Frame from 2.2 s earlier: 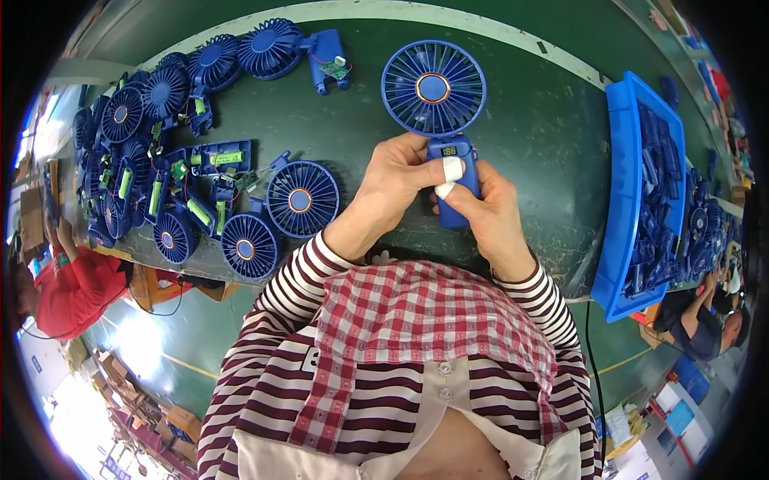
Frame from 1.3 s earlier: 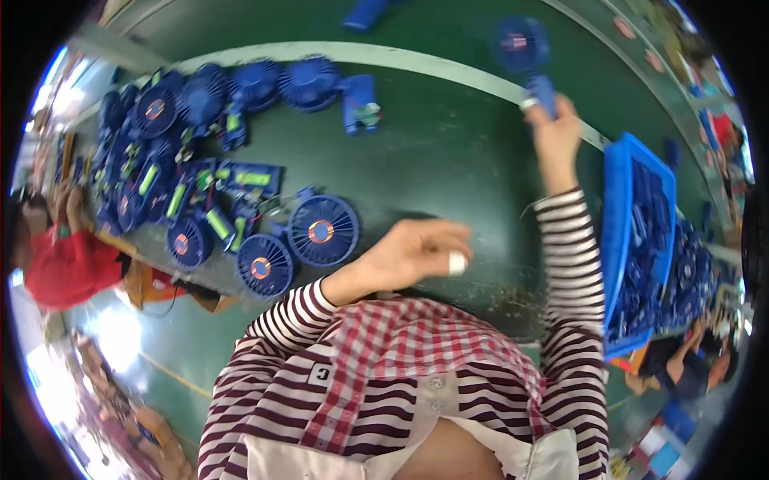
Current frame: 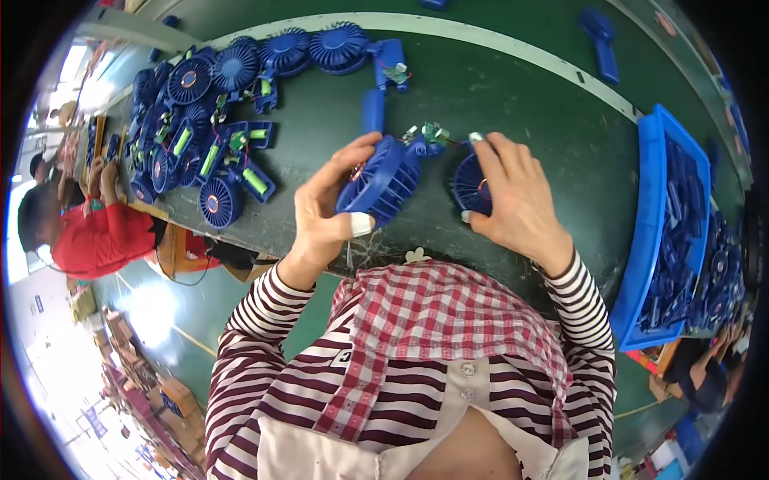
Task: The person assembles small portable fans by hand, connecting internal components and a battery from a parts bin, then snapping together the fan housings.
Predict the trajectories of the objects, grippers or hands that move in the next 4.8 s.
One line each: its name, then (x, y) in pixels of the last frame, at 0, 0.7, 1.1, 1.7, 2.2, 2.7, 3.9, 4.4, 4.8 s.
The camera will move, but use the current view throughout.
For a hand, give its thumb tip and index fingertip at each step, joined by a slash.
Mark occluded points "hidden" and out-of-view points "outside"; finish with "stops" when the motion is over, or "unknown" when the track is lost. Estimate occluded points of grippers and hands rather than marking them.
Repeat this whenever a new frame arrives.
blue fan with wired battery handle: (476, 185) (526, 130) (554, 148) (596, 166) (609, 172) (561, 161) (516, 140) (522, 154) (521, 150)
blue fan with wired battery handle: (382, 180) (411, 169) (437, 199) (324, 136) (307, 133) stops
left hand: (367, 226)/(373, 151) (394, 207)/(419, 154) (416, 241)/(453, 189) (345, 166)/(360, 119) (534, 135)/(547, 115) (518, 184)/(519, 175) (504, 146)/(509, 166) (504, 175)/(512, 194) (506, 168)/(514, 187)
right hand: (484, 207)/(486, 139) (549, 161)/(584, 103) (582, 144)/(624, 100) (633, 173)/(638, 160) (642, 171)/(644, 157) (595, 124)/(583, 110) (527, 189)/(539, 176) (517, 188)/(513, 170) (516, 187)/(518, 180)

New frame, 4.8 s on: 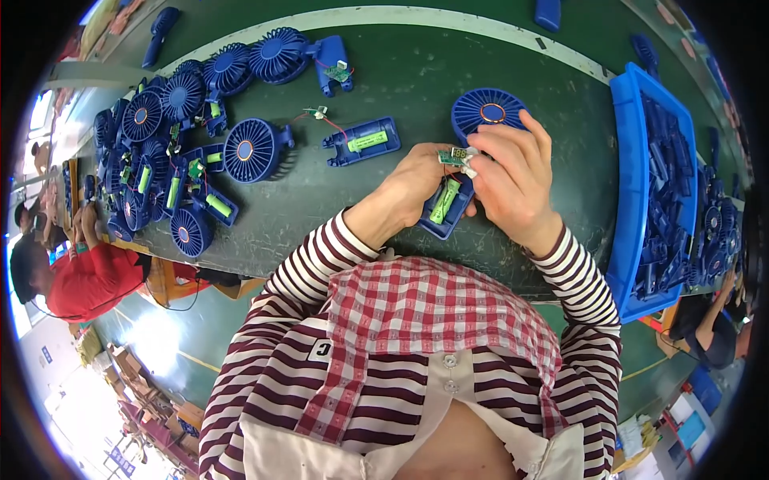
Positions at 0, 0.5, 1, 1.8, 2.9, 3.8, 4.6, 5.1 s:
blue fan with wired battery handle: (481, 130) (468, 122) (466, 128) (462, 128) (461, 136) (462, 141) (446, 120) (443, 113)
left hand: (467, 150)/(479, 170) (460, 138)/(473, 145) (453, 131)/(466, 145) (440, 139)/(460, 146) (463, 167)/(466, 171) (458, 162)/(464, 169) (454, 145)/(460, 135) (454, 142)/(457, 139)
right hand: (479, 171)/(479, 164) (480, 182)/(481, 177) (494, 160)/(492, 151) (491, 161)/(485, 152) (482, 182)/(479, 173) (482, 177)/(480, 173) (461, 164)/(469, 138) (476, 176)/(497, 131)

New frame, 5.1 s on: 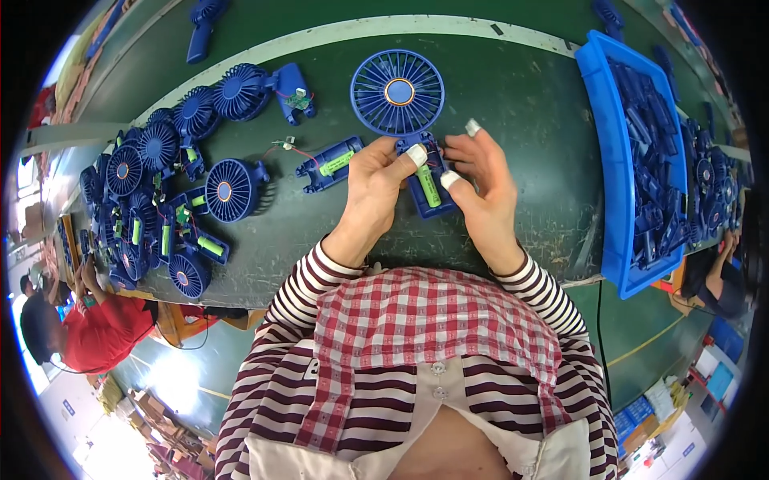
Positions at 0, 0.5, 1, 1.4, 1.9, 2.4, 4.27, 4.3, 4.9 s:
blue fan with wired battery handle: (406, 122) (380, 139) (391, 140) (386, 144) (423, 146) (442, 132) (456, 137) (455, 137) (437, 140)
blue handle cover: hidden hidden hidden (629, 174) (507, 145) (465, 169) (469, 194) (468, 194) (456, 197)
left hand: (421, 149)/(425, 145) (410, 169)/(420, 160) (422, 169)/(431, 164) (421, 169)/(430, 169) (433, 167)/(438, 169) (442, 171)/(449, 167) (447, 152)/(455, 166) (447, 153)/(455, 167) (441, 156)/(453, 158)
right hand: (449, 178)/(463, 130) (433, 221)/(422, 196) (460, 227)/(454, 195) (650, 199)/(647, 181) (540, 167)/(540, 116) (461, 193)/(470, 145) (445, 224)/(466, 173) (444, 224)/(466, 173) (443, 204)/(448, 195)

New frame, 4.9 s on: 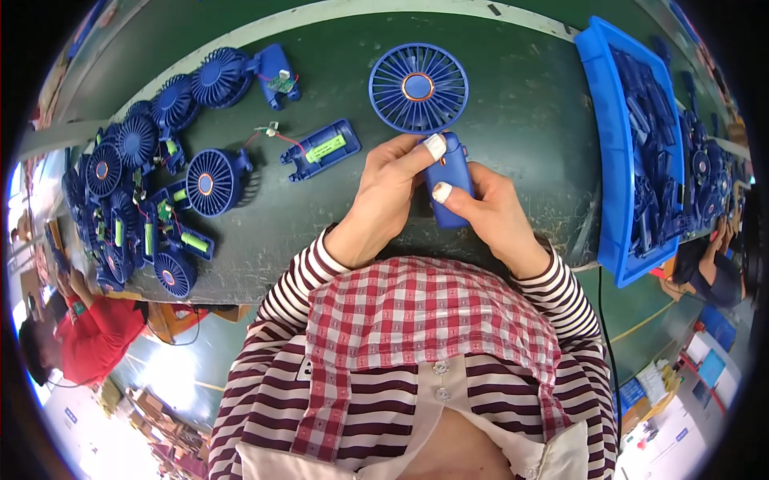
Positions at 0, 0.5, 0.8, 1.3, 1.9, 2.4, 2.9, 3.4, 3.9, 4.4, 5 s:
blue fan with wired battery handle: (428, 122) (422, 124) (419, 126) (412, 110) outside outside outside outside outside outside outside
blue fan with wired battery handle: (215, 181) (215, 181) (215, 181) (215, 181) (215, 181) (249, 181) (424, 98) (450, 122) (429, 127) (426, 100) (381, 63)
blue handle cover: (448, 180) (447, 180) (443, 179) (444, 159) outside outside outside outside outside outside (592, 17)
left hand: (438, 140)/(449, 141) (441, 144)/(449, 144) (448, 161)/(451, 143) (432, 137)/(435, 120) (381, 180)/(358, 135) (381, 225)/(378, 210) (357, 192)/(319, 143) (406, 168)/(410, 150) (427, 167)/(423, 154) (425, 126)/(421, 125) (388, 77)/(397, 94)
right hand: (440, 190)/(444, 179) (437, 185)/(435, 171) (438, 187)/(435, 170) (432, 165)/(427, 152) (325, 14)/outside (256, 184)/(239, 126) (438, 104)/(431, 81) (497, 112)/(457, 104) (451, 115)/(453, 85) (449, 91)/(453, 47) (580, 9)/(584, 3)

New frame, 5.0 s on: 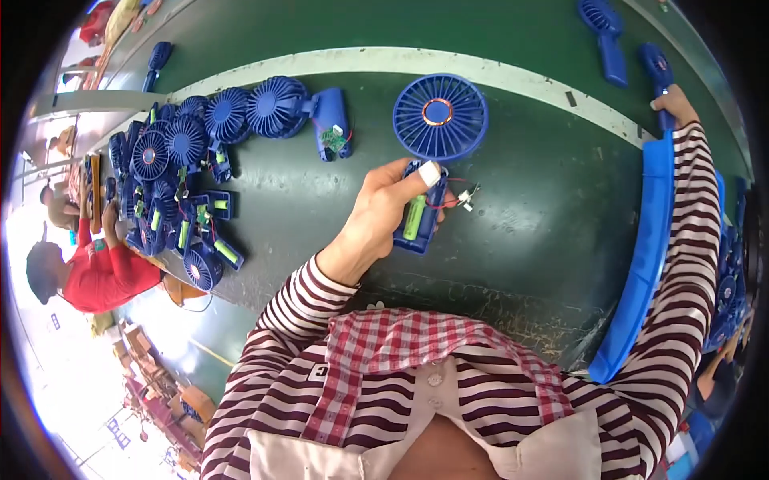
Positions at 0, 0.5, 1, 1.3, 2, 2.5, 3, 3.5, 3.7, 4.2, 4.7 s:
blue fan with wired battery handle: (660, 77) (703, 273) stops
blue fan with wired battery handle: (435, 144) (434, 150) (422, 189) (428, 208) (463, 240) (454, 223) (430, 205) (446, 218) (445, 217) (441, 214) (447, 220)
left hand: (437, 164)/(444, 178) (429, 161)/(443, 177) (414, 190)/(444, 210) (428, 216)/(443, 225) (461, 278)/(461, 258) (451, 246)/(454, 244) (430, 205)/(440, 221) (440, 223)/(452, 233) (438, 223)/(451, 233) (430, 215)/(448, 226) (440, 221)/(454, 231)
right hand: (656, 100)/(662, 92) (626, 79)/(625, 64) (459, 227)/(458, 217) (454, 251)/(459, 233) (490, 228)/(501, 190) (485, 206)/(489, 171) (460, 255)/(473, 247) (463, 257)/(465, 241) (465, 255)/(467, 246) (457, 272)/(457, 269) (465, 269)/(463, 264)

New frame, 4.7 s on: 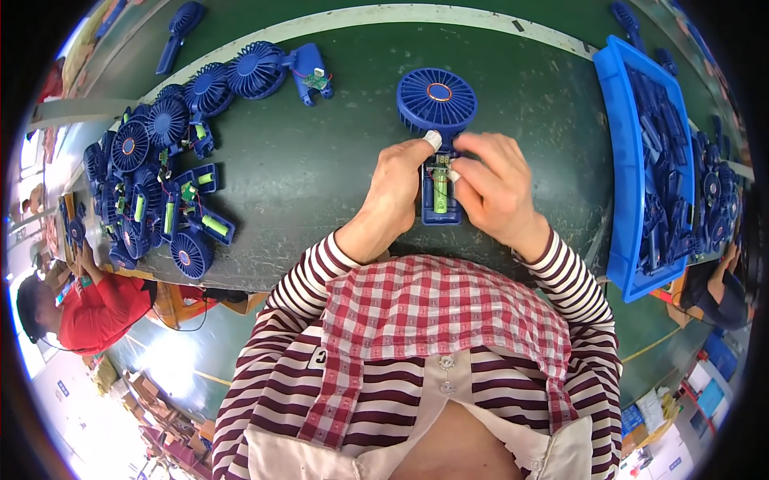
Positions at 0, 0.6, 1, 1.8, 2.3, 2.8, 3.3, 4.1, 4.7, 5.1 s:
blue fan with wired battery handle: (437, 127) (447, 131) (445, 132) (447, 134) (445, 138) (443, 140) (445, 140) (409, 107) (405, 123) (409, 122)
left hand: (430, 135)/(445, 144) (432, 133)/(452, 143) (424, 135)/(450, 140) (431, 137)/(450, 145) (448, 159)/(455, 165) (447, 161)/(454, 167) (444, 159)/(452, 165) (431, 128)/(437, 122) (416, 145)/(422, 135) (413, 141)/(422, 140)
right hand: (466, 173)/(464, 164) (481, 156)/(479, 148) (479, 158)/(474, 152) (477, 164)/(472, 156) (475, 174)/(471, 167) (473, 173)/(470, 167) (470, 172)/(469, 168) (467, 171)/(485, 124) (436, 224)/(442, 164) (500, 180)/(500, 143)

